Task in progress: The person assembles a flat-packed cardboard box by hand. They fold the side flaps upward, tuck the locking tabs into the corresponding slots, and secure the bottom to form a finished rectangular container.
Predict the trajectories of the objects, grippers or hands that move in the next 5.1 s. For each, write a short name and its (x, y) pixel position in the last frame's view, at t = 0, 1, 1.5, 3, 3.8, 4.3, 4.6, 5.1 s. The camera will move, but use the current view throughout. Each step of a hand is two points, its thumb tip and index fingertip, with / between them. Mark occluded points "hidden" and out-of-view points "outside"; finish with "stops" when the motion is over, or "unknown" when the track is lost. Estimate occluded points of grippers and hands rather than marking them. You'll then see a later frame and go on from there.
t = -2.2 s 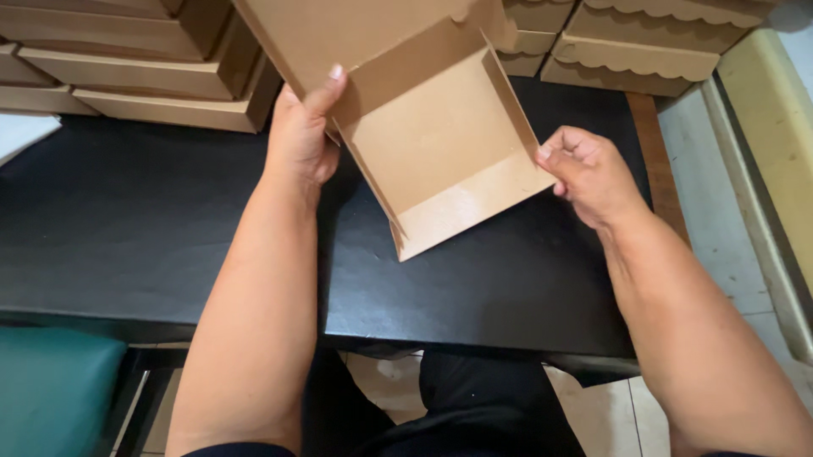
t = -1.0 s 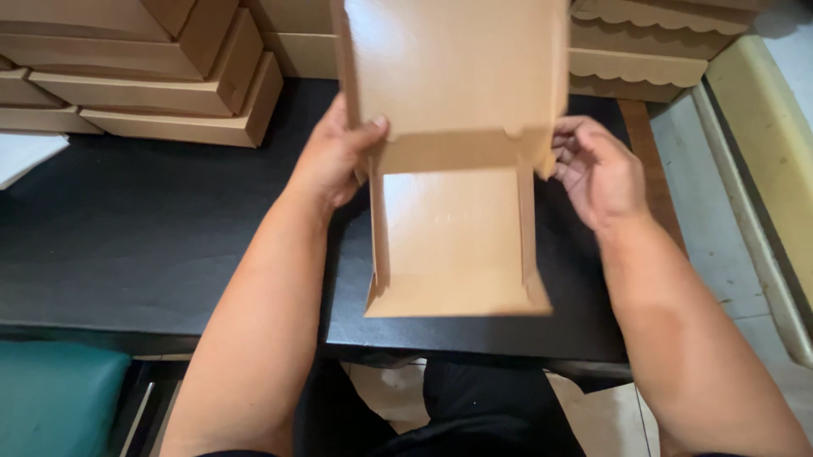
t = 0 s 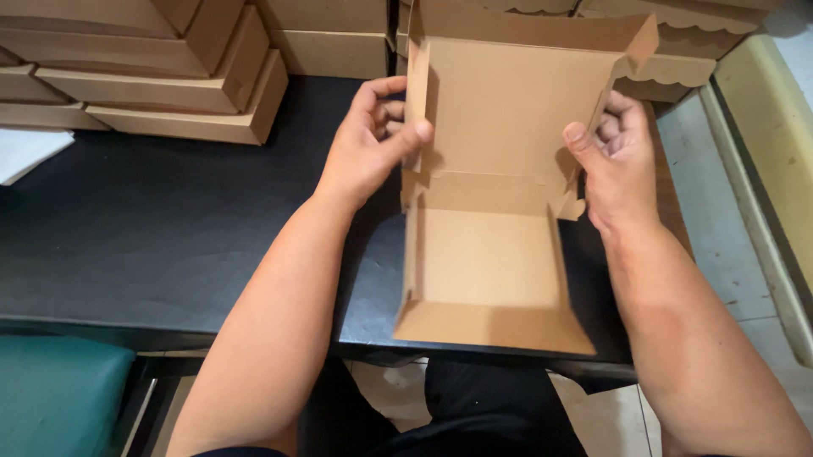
brown cardboard box with hinged lid: (493, 188) (490, 174) (481, 170) (484, 172) (477, 155) (471, 139) (469, 137) (465, 151)
left hand: (423, 124)/(410, 87) (382, 86)/(383, 64) (359, 104)/(350, 56) (379, 154)/(380, 100) (355, 98)/(325, 65) (507, 187)/(496, 164) (515, 182)/(509, 174) (502, 176)/(498, 184)
right hand: (571, 127)/(593, 93) (599, 131)/(583, 110) (561, 159)/(552, 139) (557, 161)/(576, 111) (543, 178)/(556, 105) (510, 181)/(557, 89) (501, 201)/(542, 91) (623, 138)/(528, 118)

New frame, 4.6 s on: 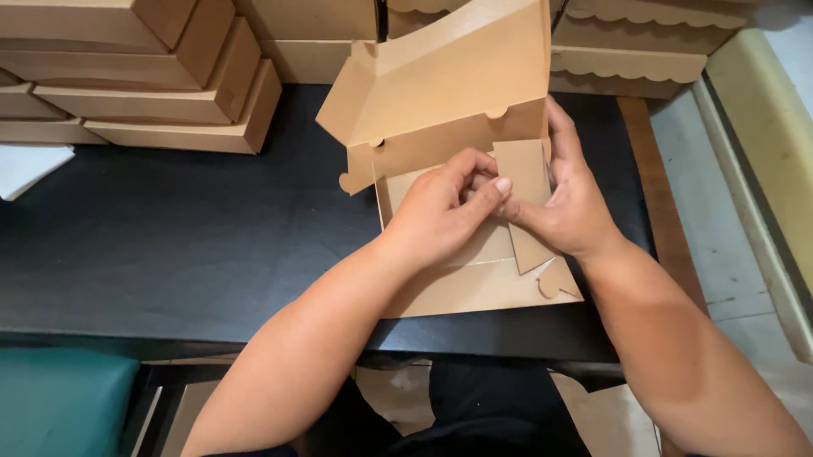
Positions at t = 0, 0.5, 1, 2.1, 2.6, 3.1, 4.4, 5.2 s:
brown cardboard box with hinged lid: (457, 142) (455, 157) (446, 151) (459, 98) (456, 95) (449, 116) stops
left hand: (505, 186)/(499, 177) (493, 179)/(489, 188) (501, 187)/(487, 182) (511, 159)/(512, 126) (507, 146)/(498, 120) (516, 168)/(509, 133) (511, 174)/(505, 142) (516, 170)/(508, 145)
right hand: (491, 205)/(529, 94) (608, 140)/(516, 122) (513, 173)/(517, 128) (519, 158)/(547, 111) (540, 137)/(542, 121) (524, 145)/(527, 135) (526, 154)/(512, 156) (530, 156)/(518, 143)

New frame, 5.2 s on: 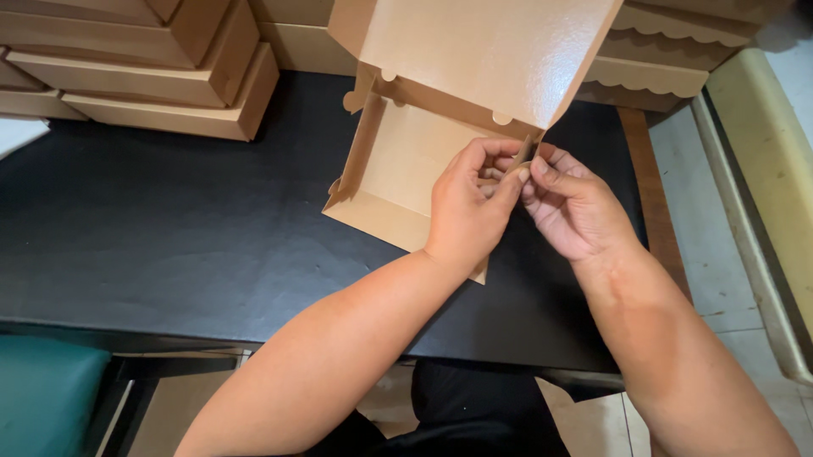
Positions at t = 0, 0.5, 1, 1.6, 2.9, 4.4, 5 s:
brown cardboard box with hinged lid: (451, 114) (452, 109) (449, 115) (446, 117) (450, 128) (443, 134) (427, 116)
left hand: (522, 174)/(516, 148) (510, 167)/(513, 141) (504, 164)/(503, 140) (510, 163)/(509, 144) (510, 171)/(514, 150) (510, 170)/(507, 169) (508, 154)/(491, 134)
right hand: (536, 161)/(524, 147) (533, 158)/(535, 140) (530, 156)/(550, 143) (526, 159)/(542, 148) (535, 164)/(530, 162) (519, 173)/(504, 151) (542, 276)/(524, 213)

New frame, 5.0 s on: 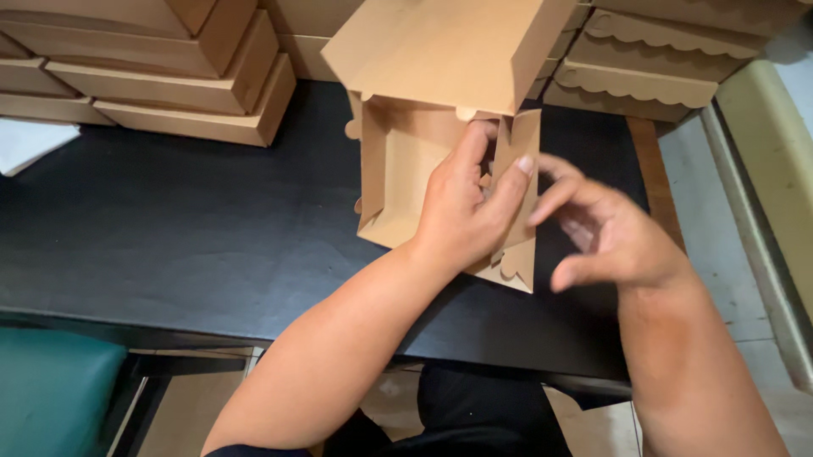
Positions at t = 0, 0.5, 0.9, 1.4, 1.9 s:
brown cardboard box with hinged lid: (447, 124) (452, 110) (463, 104) stops
left hand: (526, 162)/(509, 143) (533, 152)/(522, 128) (523, 204)/(540, 165) (524, 184)/(523, 180) (532, 194)/(530, 175)
right hand: (558, 281)/(541, 219) (521, 263)/(530, 228) (544, 226)/(562, 190) (559, 218)/(584, 188) (549, 188)/(563, 178)

